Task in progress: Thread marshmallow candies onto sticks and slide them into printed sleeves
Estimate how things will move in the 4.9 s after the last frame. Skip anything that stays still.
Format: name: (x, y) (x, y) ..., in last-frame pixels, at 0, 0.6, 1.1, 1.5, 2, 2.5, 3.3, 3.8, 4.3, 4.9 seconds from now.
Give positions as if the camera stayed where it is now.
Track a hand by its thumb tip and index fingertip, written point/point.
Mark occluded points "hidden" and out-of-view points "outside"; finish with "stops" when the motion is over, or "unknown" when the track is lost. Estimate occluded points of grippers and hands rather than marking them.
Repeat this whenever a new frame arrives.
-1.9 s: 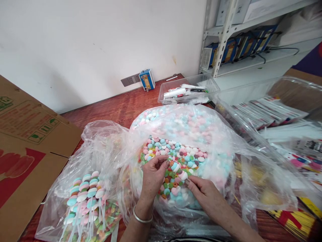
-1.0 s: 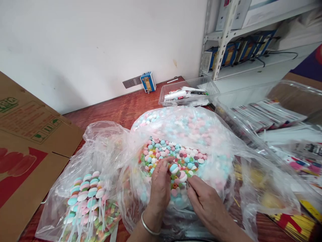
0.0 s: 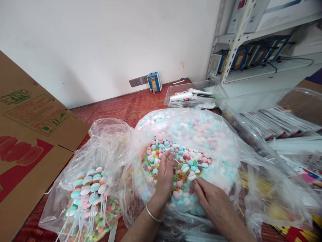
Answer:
marshmallow candy skewer: (188, 172) (190, 172) (189, 172) (190, 170) (193, 170) (191, 170) (209, 161) (193, 178) (193, 177) (190, 175)
pale pink and white marshmallow: hidden hidden hidden hidden hidden hidden (198, 170) (180, 157) stops
left hand: (171, 157)/(173, 152) (160, 139)/(162, 137) (164, 141)/(165, 143) (173, 147)/(171, 148) (178, 142)/(177, 148) (176, 148)/(178, 151) (203, 175)/(197, 168) (181, 159)/(178, 155) (181, 161)/(177, 158) (181, 163)/(180, 160)
right hand: (194, 182)/(195, 191) (196, 181)/(197, 192) (197, 181)/(195, 190) (197, 180)/(196, 190) (200, 181)/(200, 191) (199, 181)/(199, 190) (202, 173)/(199, 173) (202, 195)/(202, 208) (198, 191)/(198, 204) (196, 186)/(194, 198)

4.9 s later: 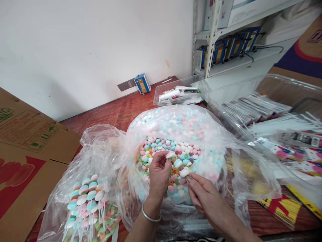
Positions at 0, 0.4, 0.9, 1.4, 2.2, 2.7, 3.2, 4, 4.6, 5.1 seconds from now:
marshmallow candy skewer: (180, 167) (177, 163) (173, 167) (164, 171) (168, 176) (170, 178) (162, 178) (113, 185) (77, 189) (77, 189)
white stick threaded with candies: hidden hidden hidden hidden hidden hidden hidden hidden (191, 206) (181, 209)
pale pink and white marshmallow: (170, 155) (170, 152) (164, 159) (149, 176) (145, 188) (145, 189) (133, 193) hidden hidden hidden
left hand: (170, 158)/(170, 155) (166, 153)/(166, 153) (163, 153)/(166, 159) (149, 173)/(153, 175) (128, 190)/(143, 174) (137, 187)/(152, 184) (127, 199)/(143, 191) (77, 195)/(73, 186) (183, 211)/(185, 208) (174, 207)/(173, 202)
right hand: (186, 177)/(185, 188) (181, 177)/(181, 189) (179, 186)/(177, 193) (175, 215)/(170, 199) (177, 226)/(173, 204) unknown

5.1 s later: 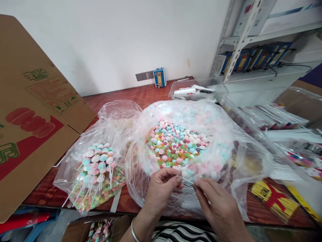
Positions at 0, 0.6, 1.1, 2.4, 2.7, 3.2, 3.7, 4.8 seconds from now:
white stick threaded with candies: (187, 180) (181, 157) (193, 159) (198, 155) (196, 155) (195, 152) (197, 146) (186, 151)
white and pink marshmallow: hidden hidden hidden hidden hidden hidden (187, 145) (180, 141)
left hand: (181, 176)/(180, 174) (162, 158)/(163, 153) (161, 151)/(162, 154) (178, 140)/(179, 142) (178, 141)/(180, 143) (178, 143)/(180, 143) (191, 147)/(186, 145) (183, 143)/(178, 139)
right hand: (198, 187)/(193, 185) (191, 166)/(185, 164) (196, 167)/(191, 168) (202, 162)/(197, 161) (201, 162)/(196, 162) (200, 160)/(196, 161) (192, 146)/(189, 147) (190, 157)/(180, 156)

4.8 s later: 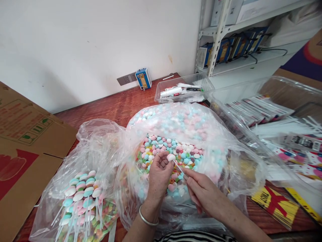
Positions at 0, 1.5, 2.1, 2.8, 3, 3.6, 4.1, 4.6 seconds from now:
white stick threaded with candies: (179, 168) (181, 165) (179, 167) (174, 174) (175, 178) (177, 172) (189, 164) (181, 172)
white and pink marshmallow: (171, 157) (178, 160) (176, 164) (170, 170) (173, 176) (175, 170) (186, 162) (179, 170)
left hand: (175, 159)/(169, 154) (147, 160)/(149, 156) (154, 159)/(157, 160) (169, 166)/(167, 167) (166, 173)/(167, 170) (162, 160)/(163, 160) (162, 163)/(165, 162) (172, 162)/(172, 162)
right hand: (185, 177)/(174, 174) (184, 174)/(185, 180) (185, 177)/(185, 184) (180, 182)/(181, 193) (181, 185)/(182, 196) (184, 183)/(187, 194) (195, 175)/(197, 185) (189, 183)/(189, 193)

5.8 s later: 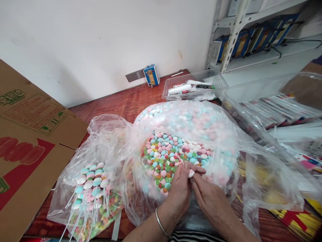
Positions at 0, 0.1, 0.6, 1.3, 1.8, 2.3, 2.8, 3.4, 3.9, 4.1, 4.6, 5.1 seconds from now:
white stick threaded with candies: (190, 173) (187, 171) (190, 167) (195, 166) (195, 167) (196, 168) (217, 158) (231, 162) (208, 172) (206, 173) (204, 172) (203, 170)
white and pink marshmallow: (191, 173) (188, 172) (192, 170) (197, 169) (197, 170) (198, 171) (218, 158) (231, 161) (211, 176) (208, 177) (206, 176) (206, 173)
blue and white marshmallow: hidden hidden hidden hidden hidden hidden (192, 146) (216, 164) (195, 150) (194, 151) (193, 151) (194, 153)
left hand: (188, 163)/(198, 172) (183, 162)/(194, 166) (151, 153)/(153, 148) (176, 140)/(177, 143) (180, 138)/(182, 144) (182, 141)/(182, 145) (193, 147)/(191, 143) (214, 162)/(214, 159) (197, 152)/(193, 148) (196, 153)/(192, 148) (195, 153)/(191, 149) (196, 156)/(194, 152)
right hand: (192, 180)/(186, 179) (190, 177)/(186, 182) (195, 177)/(196, 187) (200, 177)/(198, 185) (201, 179)/(198, 184) (202, 181)/(200, 187) (212, 167)/(210, 168) (220, 170)/(217, 166) (217, 188)/(213, 196) (212, 187)/(210, 199) (209, 185)/(209, 196) (209, 180)/(205, 190)

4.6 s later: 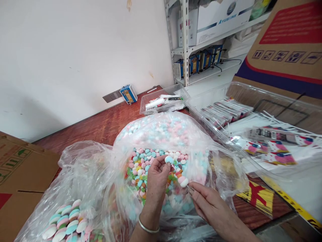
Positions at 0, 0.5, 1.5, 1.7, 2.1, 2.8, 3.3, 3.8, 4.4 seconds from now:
white stick threaded with candies: (181, 178) (180, 176) (173, 173) (171, 178) (172, 178) (171, 174) (163, 186) (166, 181) (163, 186)
white and pink marshmallow: (183, 182) (183, 178) (175, 176) (173, 180) (173, 181) (173, 177) (166, 189) (169, 184) (165, 190)
blue and white marshmallow: (169, 160) (171, 162) (168, 165) (166, 170) (166, 172) (166, 169) (158, 181) (161, 176) (158, 181)
left hand: (171, 161)/(168, 158) (173, 164)/(171, 161) (155, 165)/(163, 162) (161, 160)/(168, 164) (161, 164)/(169, 170) (144, 178)/(150, 177) (151, 177)/(151, 176) (141, 177)/(146, 175) (151, 176)/(151, 174)
right hand: (186, 189)/(189, 201) (185, 185)/(185, 195) (178, 183)/(179, 193) (179, 188)/(180, 197) (185, 193)/(183, 193) (181, 187)/(182, 193) (175, 197)/(175, 204) (177, 192)/(176, 201) (175, 197)/(176, 207)

